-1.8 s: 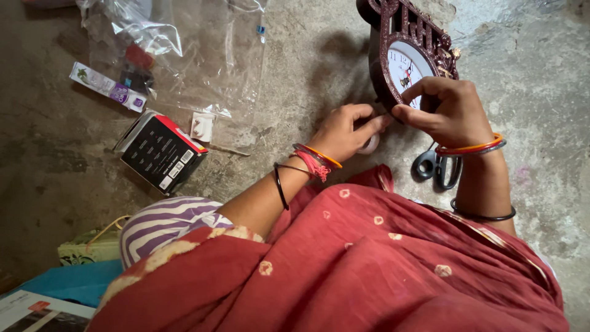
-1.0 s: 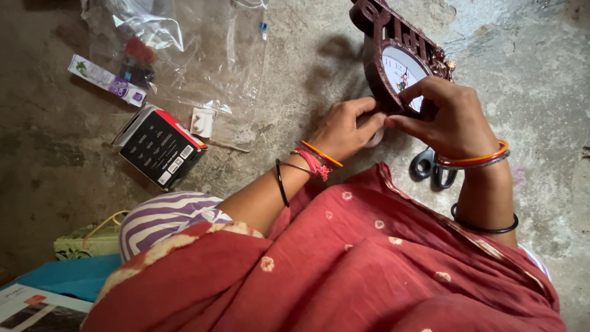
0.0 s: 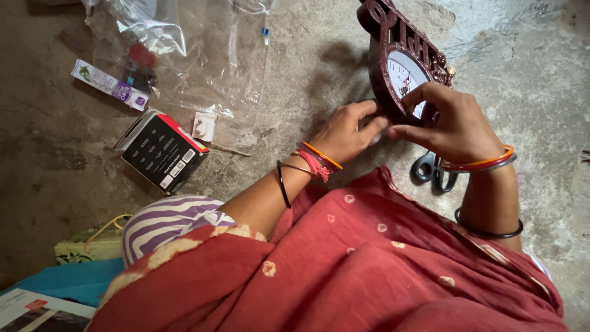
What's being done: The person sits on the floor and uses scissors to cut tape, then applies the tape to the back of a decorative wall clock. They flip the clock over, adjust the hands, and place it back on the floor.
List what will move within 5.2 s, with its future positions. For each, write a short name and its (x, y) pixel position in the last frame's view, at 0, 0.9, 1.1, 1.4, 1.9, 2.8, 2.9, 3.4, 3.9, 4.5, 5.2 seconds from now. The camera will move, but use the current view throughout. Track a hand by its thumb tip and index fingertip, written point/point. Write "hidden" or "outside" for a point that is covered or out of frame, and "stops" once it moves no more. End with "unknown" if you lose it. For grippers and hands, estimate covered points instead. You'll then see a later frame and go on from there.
decorative brown wall clock: (408, 58) (417, 71) (417, 71) (417, 71) (417, 71) (417, 71) (417, 71) (417, 71) (417, 71) (411, 71) (427, 62)
black-handled scissors: (434, 162) (434, 162) (440, 161) (456, 164) (549, 252) (439, 230) (438, 230) (453, 208) (423, 184) stops
small roll of clear tape: (373, 136) (366, 129) (367, 129) (365, 129) (367, 131) (362, 132) (362, 133) (354, 136) (351, 138) hidden hidden
left hand: (386, 119)/(379, 119) (382, 111)/(369, 117) (381, 111)/(367, 119) (379, 110)/(367, 117) (381, 113)/(373, 114) (378, 114)/(376, 116) (378, 115)/(375, 116) (370, 120)/(368, 117) (369, 125)/(372, 117) (370, 131)/(374, 117) (371, 156)/(377, 151)
right hand: (395, 130)/(406, 109) (431, 168)/(448, 172) (420, 168)/(448, 167) (453, 151)/(458, 158) (571, 236)/(566, 218) (478, 246)/(479, 243) (473, 243)/(477, 241) (477, 232)/(479, 221) (455, 191)/(460, 195) (382, 125)/(392, 106) (411, 112)/(413, 80)

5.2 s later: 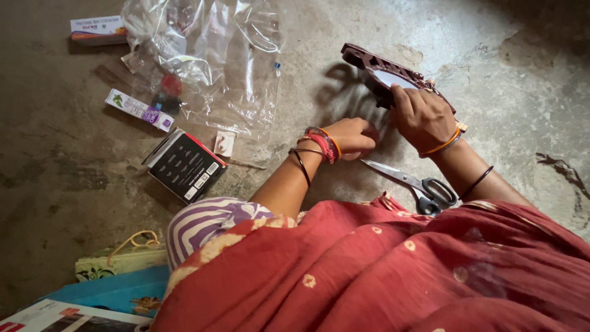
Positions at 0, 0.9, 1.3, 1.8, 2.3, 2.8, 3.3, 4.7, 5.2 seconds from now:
decorative brown wall clock: (398, 81) (376, 101) (379, 95) stops
small roll of clear tape: hidden hidden (358, 86) (374, 96) (387, 96) (383, 96) (342, 96) hidden (317, 121)
left hand: (370, 147)/(372, 146) (351, 97)/(361, 89) (355, 92)/(356, 80) (363, 115)/(374, 68) (378, 119)/(386, 61) (377, 114)/(389, 62) (335, 111)/(338, 72) (355, 103)/(354, 84) (353, 89)/(352, 88)
right hand: (396, 108)/(395, 85) (355, 152)/(364, 137) (399, 108)/(403, 105) (394, 112)/(398, 101) (379, 116)/(372, 104) (380, 111)/(371, 108) (421, 94)/(417, 94) (390, 110)/(392, 99) (387, 110)/(387, 98)

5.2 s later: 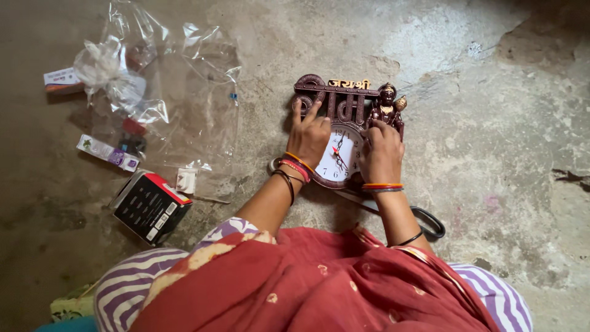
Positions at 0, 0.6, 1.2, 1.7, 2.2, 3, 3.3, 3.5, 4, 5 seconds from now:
decorative brown wall clock: (347, 128) (347, 128) (347, 128) (347, 128) (347, 128) (347, 128) (347, 128) (347, 128) (356, 131) (375, 101)
left hand: (325, 125)/(325, 122) (322, 129)/(320, 121) (329, 131)/(320, 126) (313, 186)/(311, 162) (294, 181)/(292, 163) (260, 162)/(294, 144) (274, 152)/(292, 139) (305, 159)/(292, 141) (317, 127)/(307, 113) (293, 115)/(293, 82)
right hand: (367, 145)/(365, 132) (365, 143)/(365, 134) (371, 137)/(376, 128) (583, 151)/outside (487, 327)/(485, 290) (515, 246)/(463, 199) (482, 216)/(443, 186) (415, 175)/(428, 162) (409, 140)/(403, 139) (445, 131)/(443, 119)

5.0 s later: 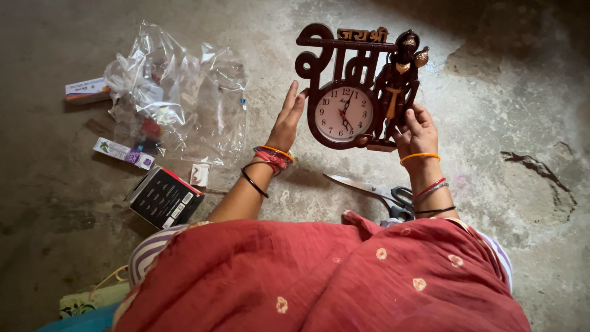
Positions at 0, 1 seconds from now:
decorative brown wall clock: (358, 87) (349, 105)
left hand: (299, 96)/(295, 81) (307, 111)/(302, 101)
right hand: (411, 111)/(408, 103) (398, 119)/(393, 112)

